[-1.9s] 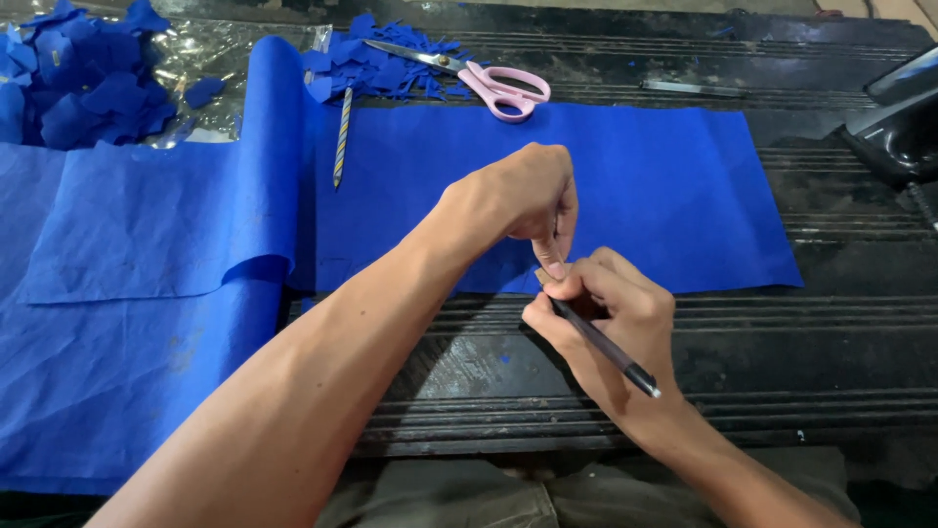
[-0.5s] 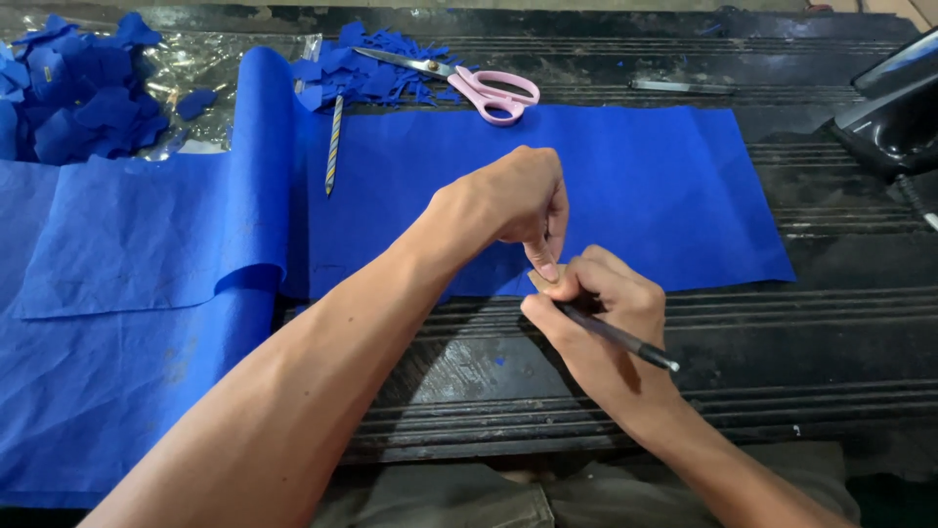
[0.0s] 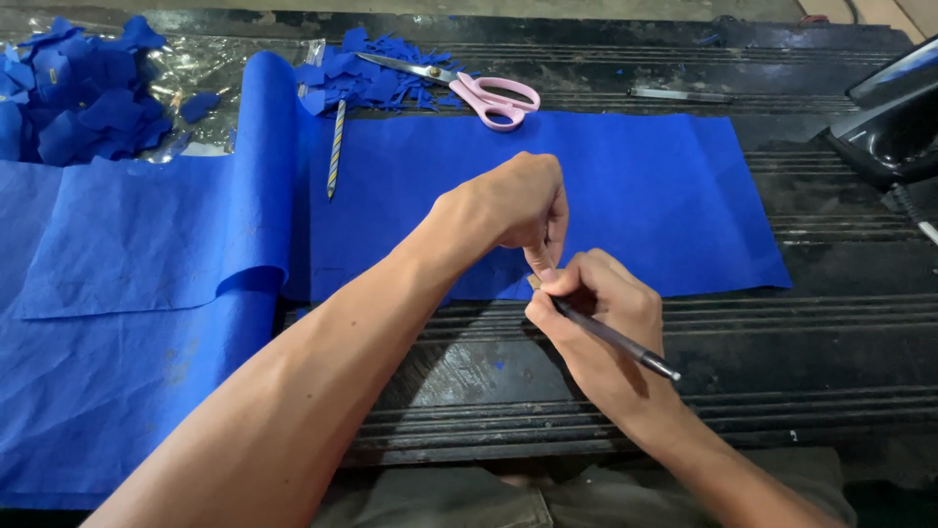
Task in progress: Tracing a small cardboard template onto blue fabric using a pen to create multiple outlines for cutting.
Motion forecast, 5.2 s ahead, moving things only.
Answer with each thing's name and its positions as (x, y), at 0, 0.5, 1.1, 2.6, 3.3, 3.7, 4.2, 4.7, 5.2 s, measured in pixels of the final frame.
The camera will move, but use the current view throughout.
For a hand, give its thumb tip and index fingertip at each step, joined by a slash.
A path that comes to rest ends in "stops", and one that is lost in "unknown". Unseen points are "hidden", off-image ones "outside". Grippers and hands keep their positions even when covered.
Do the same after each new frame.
black and silver pen: (613, 337) (678, 350) (667, 236) (617, 239) (614, 238) (613, 239) (615, 239) (618, 241) (621, 244)
small cardboard template: (541, 280) (547, 273) (506, 257) (524, 287) stops
left hand: (540, 281)/(555, 259) (542, 273)/(544, 253) (497, 273)/(508, 254) (535, 299)/(524, 278) (535, 304)/(520, 279) (536, 304)/(522, 279) (538, 299)/(524, 281) stops
right hand: (543, 293)/(553, 302) (601, 272)/(605, 270) (578, 256)/(577, 232) (538, 275)/(543, 266) (535, 275)/(541, 266) (535, 276)/(541, 269) (536, 276)/(543, 269) (538, 278)/(547, 274) (548, 285)/(551, 278)

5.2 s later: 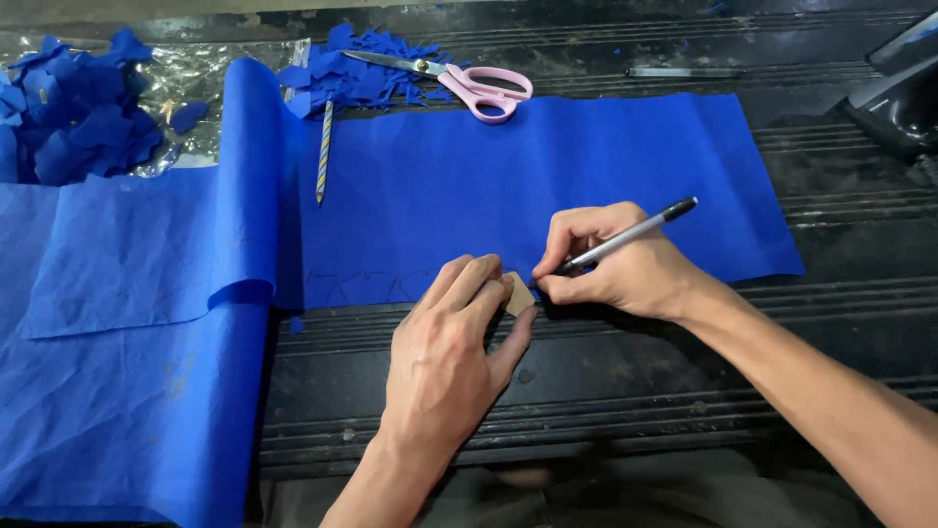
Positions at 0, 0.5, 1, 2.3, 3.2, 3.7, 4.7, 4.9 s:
black and silver pen: (617, 241) (615, 244) (617, 244) (622, 248) (621, 246) (620, 247) (720, 226) (692, 259)
small cardboard template: (517, 295) (516, 295) (515, 296) (515, 295) (513, 296) (514, 296) (484, 298) (496, 288)
left hand: (528, 298)/(511, 291) (528, 301)/(508, 294) (526, 300)/(507, 296) (528, 301)/(506, 298) (525, 303)/(506, 297) (525, 306)/(506, 300) (488, 304)/(482, 294) (503, 291)/(506, 279)
right hand: (542, 286)/(545, 279) (539, 288)/(542, 281) (535, 283)/(541, 280) (546, 295)/(552, 290) (540, 291)/(546, 284) (543, 294)/(551, 287) (637, 197)/(640, 197) (589, 237)/(602, 230)

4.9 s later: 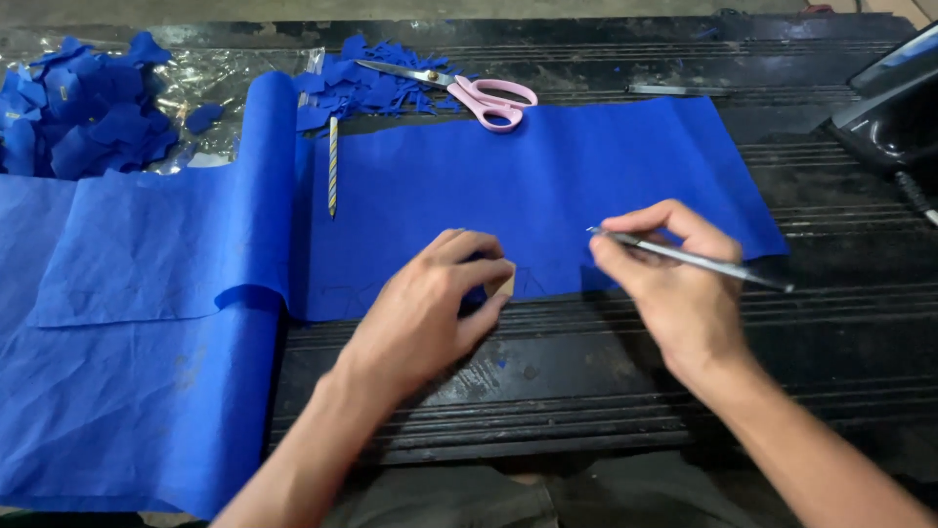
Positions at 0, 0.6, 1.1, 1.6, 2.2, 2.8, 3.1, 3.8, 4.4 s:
black and silver pen: (690, 258) (655, 275) (654, 264) (639, 287) (627, 288) (619, 292) (624, 290) (620, 292) (628, 289)
small cardboard template: (504, 283) (535, 248) stops
left hand: (512, 286)/(513, 275) (542, 251)/(550, 253) (540, 249)/(544, 241) stops
right hand: (592, 237)/(605, 230) (577, 255)/(578, 249) (570, 257)/(578, 248) (564, 268)/(571, 257) (552, 272)/(562, 264) (540, 272)/(560, 270) (555, 262)/(566, 267) (539, 270)/(560, 272) (561, 261)/(569, 264)

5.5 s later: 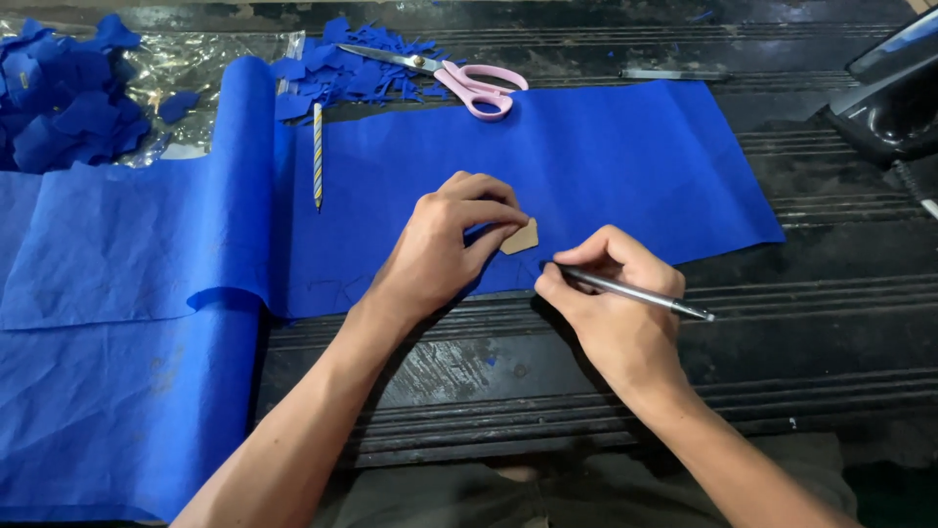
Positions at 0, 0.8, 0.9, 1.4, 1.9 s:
black and silver pen: (627, 290) (608, 295) (608, 294) (609, 297) (614, 287)
right hand: (554, 266)/(561, 264) (532, 269)/(551, 274) (537, 267)/(551, 274) (546, 264)/(559, 271) (541, 259)/(558, 272)

